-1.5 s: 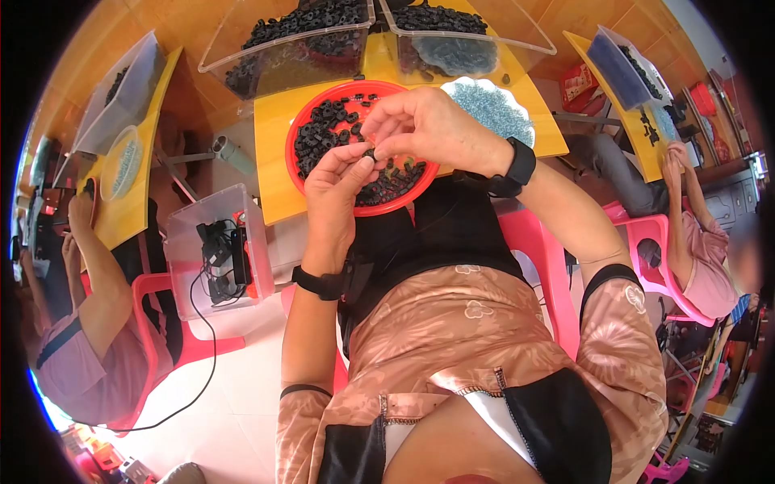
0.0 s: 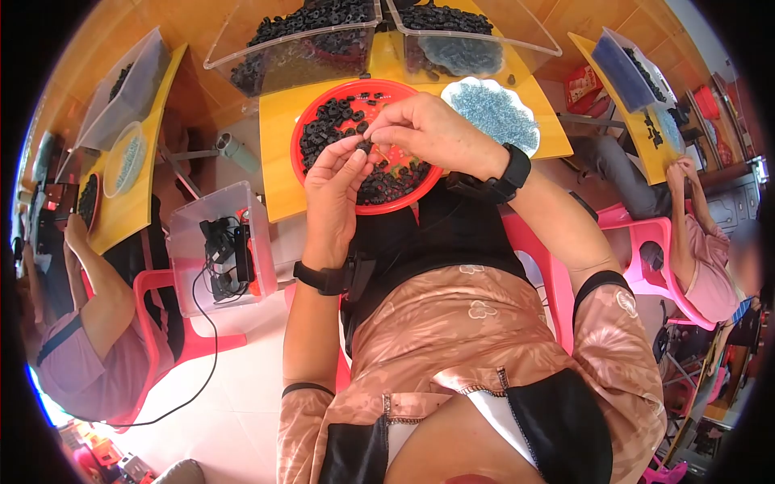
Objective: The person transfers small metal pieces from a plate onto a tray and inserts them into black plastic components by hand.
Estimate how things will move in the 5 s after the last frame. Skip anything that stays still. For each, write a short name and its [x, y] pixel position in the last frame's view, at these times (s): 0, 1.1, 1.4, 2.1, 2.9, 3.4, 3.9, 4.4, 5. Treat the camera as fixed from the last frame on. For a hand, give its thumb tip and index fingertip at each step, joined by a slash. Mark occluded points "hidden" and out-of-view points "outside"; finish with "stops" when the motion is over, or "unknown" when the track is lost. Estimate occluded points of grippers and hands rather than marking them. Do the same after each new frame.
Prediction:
black plastic ring component: [364, 145] [390, 159] [394, 161] [382, 155] [406, 168] [412, 167] [412, 150] hidden hidden
left hand: [357, 154]/[357, 138] [388, 163]/[387, 153] [393, 165]/[391, 156] [375, 159]/[375, 149] [403, 168]/[410, 155] [407, 171]/[416, 159] [334, 146]/[348, 139] [292, 151]/[302, 146] [327, 159]/[308, 140]
right hand: [378, 135]/[373, 139] [412, 156]/[410, 160] [413, 158]/[416, 162] [389, 173]/[388, 141] [420, 147]/[426, 191] [419, 147]/[407, 174] [419, 128]/[435, 172] [374, 86]/[374, 92] [354, 130]/[360, 122]

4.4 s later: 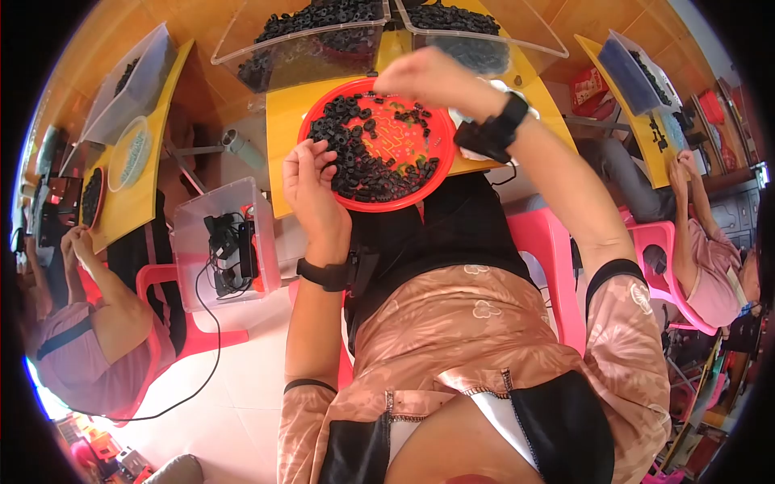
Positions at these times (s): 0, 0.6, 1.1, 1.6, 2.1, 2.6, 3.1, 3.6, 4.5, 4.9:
black plastic ring component: hidden [356, 129] [382, 143] [386, 144] [359, 141] [359, 142] [357, 142] [368, 147] [373, 147] [366, 144]
left hand: [300, 147]/[309, 142] [334, 156]/[315, 136] [365, 159]/[362, 140] [340, 143]/[354, 133] [353, 146]/[353, 136] [353, 147]/[351, 138] [353, 147]/[351, 138] [365, 150]/[363, 136] [365, 149]/[365, 138] [356, 147]/[359, 135]
right hand: [382, 83]/[382, 90] [361, 128]/[368, 120] [387, 152]/[397, 143] [387, 152]/[399, 143] [427, 142]/[410, 94] [431, 139]/[448, 76] [440, 118]/[444, 116] [428, 137]/[433, 133] [412, 144]/[410, 142] [685, 398]/[626, 393]

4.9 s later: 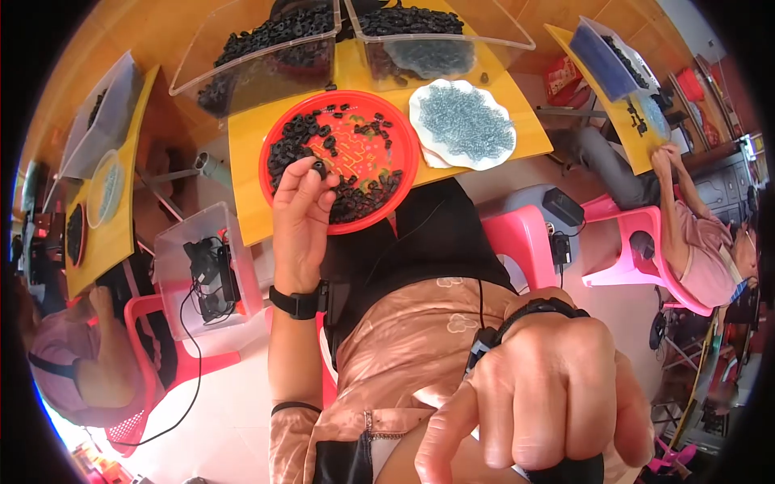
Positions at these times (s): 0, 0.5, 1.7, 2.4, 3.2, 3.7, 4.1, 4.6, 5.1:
black plastic ring component: [318, 168] [317, 168] [314, 165] [333, 172] [345, 179] [356, 189] [354, 186] [361, 183] hidden
left hand: [309, 173]/[311, 160] [306, 174]/[308, 161] [309, 172]/[307, 154] [331, 177]/[328, 160] [343, 182]/[342, 171] [351, 189]/[353, 178] [353, 189]/[353, 177] [357, 189]/[357, 172] [379, 199]/[379, 190]
right hand: [655, 445]/[588, 438] [664, 432]/[591, 420] [358, 172]/[356, 167] [350, 168]/[352, 162] [361, 180]/[362, 180] [370, 189]/[370, 189] [364, 193]/[373, 193] [374, 188]/[379, 187] [389, 22]/[390, 27]

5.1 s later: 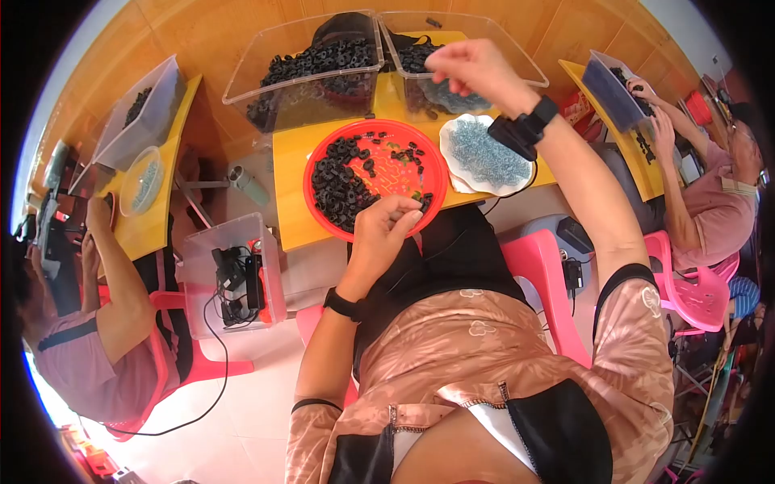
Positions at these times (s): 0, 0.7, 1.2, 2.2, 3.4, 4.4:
black plastic ring component: hidden hidden hidden hidden [369, 150] [368, 185]
left hand: [415, 214]/[414, 207] [412, 209]/[413, 207] [403, 204]/[406, 199] [422, 215]/[423, 211] [364, 190]/[364, 180] [362, 191]/[364, 178]
right hand: [430, 63]/[429, 67] [380, 141]/[367, 135] [396, 134]/[379, 130] [383, 140]/[376, 138] [379, 155]/[373, 147] [404, 156]/[404, 152]

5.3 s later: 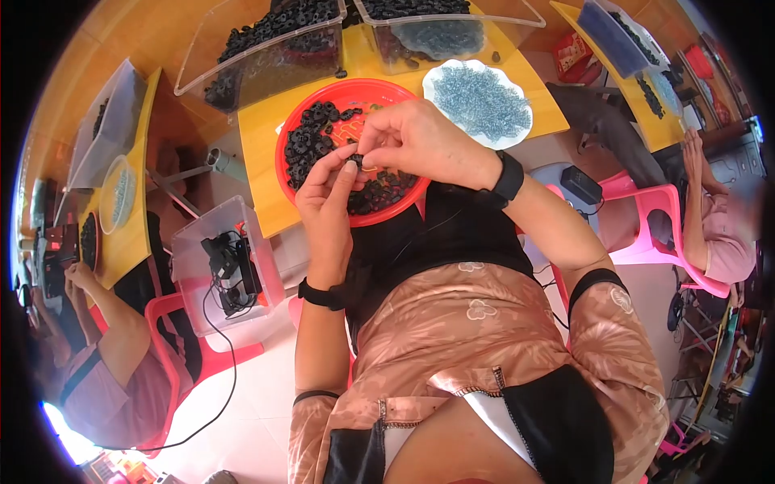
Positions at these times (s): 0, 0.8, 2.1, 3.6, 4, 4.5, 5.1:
black plastic ring component: [356, 160] [323, 150] [354, 160] [377, 175] [379, 173] stops
left hand: [350, 165]/[351, 146] [313, 160]/[316, 143] [349, 164]/[349, 146] [371, 178]/[376, 164] [376, 176]/[379, 162] stops
right hand: [370, 160]/[375, 154] [367, 123]/[373, 115] [375, 156]/[378, 151] [398, 178]/[392, 176] [403, 172]/[398, 173] stops

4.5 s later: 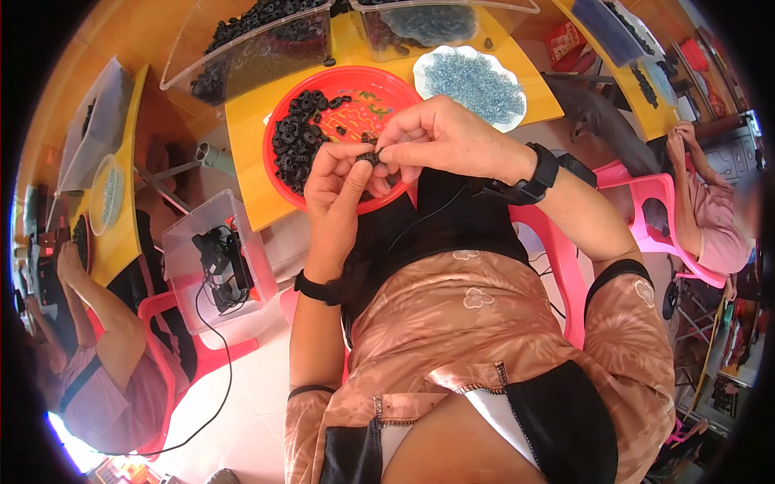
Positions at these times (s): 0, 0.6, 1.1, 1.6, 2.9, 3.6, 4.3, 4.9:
black plastic ring component: [368, 159] [367, 156] [383, 164] [378, 159] hidden hidden hidden hidden
left hand: [366, 162]/[367, 149] [367, 161]/[366, 150] [379, 167]/[380, 158] [379, 162]/[378, 152] [245, 394]/[262, 410] [386, 329]/[409, 322] [274, 359]/[281, 343] [240, 432]/[231, 411]
right hand: [390, 155]/[384, 158] [388, 157]/[388, 162] [393, 162]/[391, 163] [397, 162]/[395, 163] [540, 39]/[519, 77] [421, 232]/[420, 219] [364, 217]/[345, 208] [373, 218]/[358, 217]

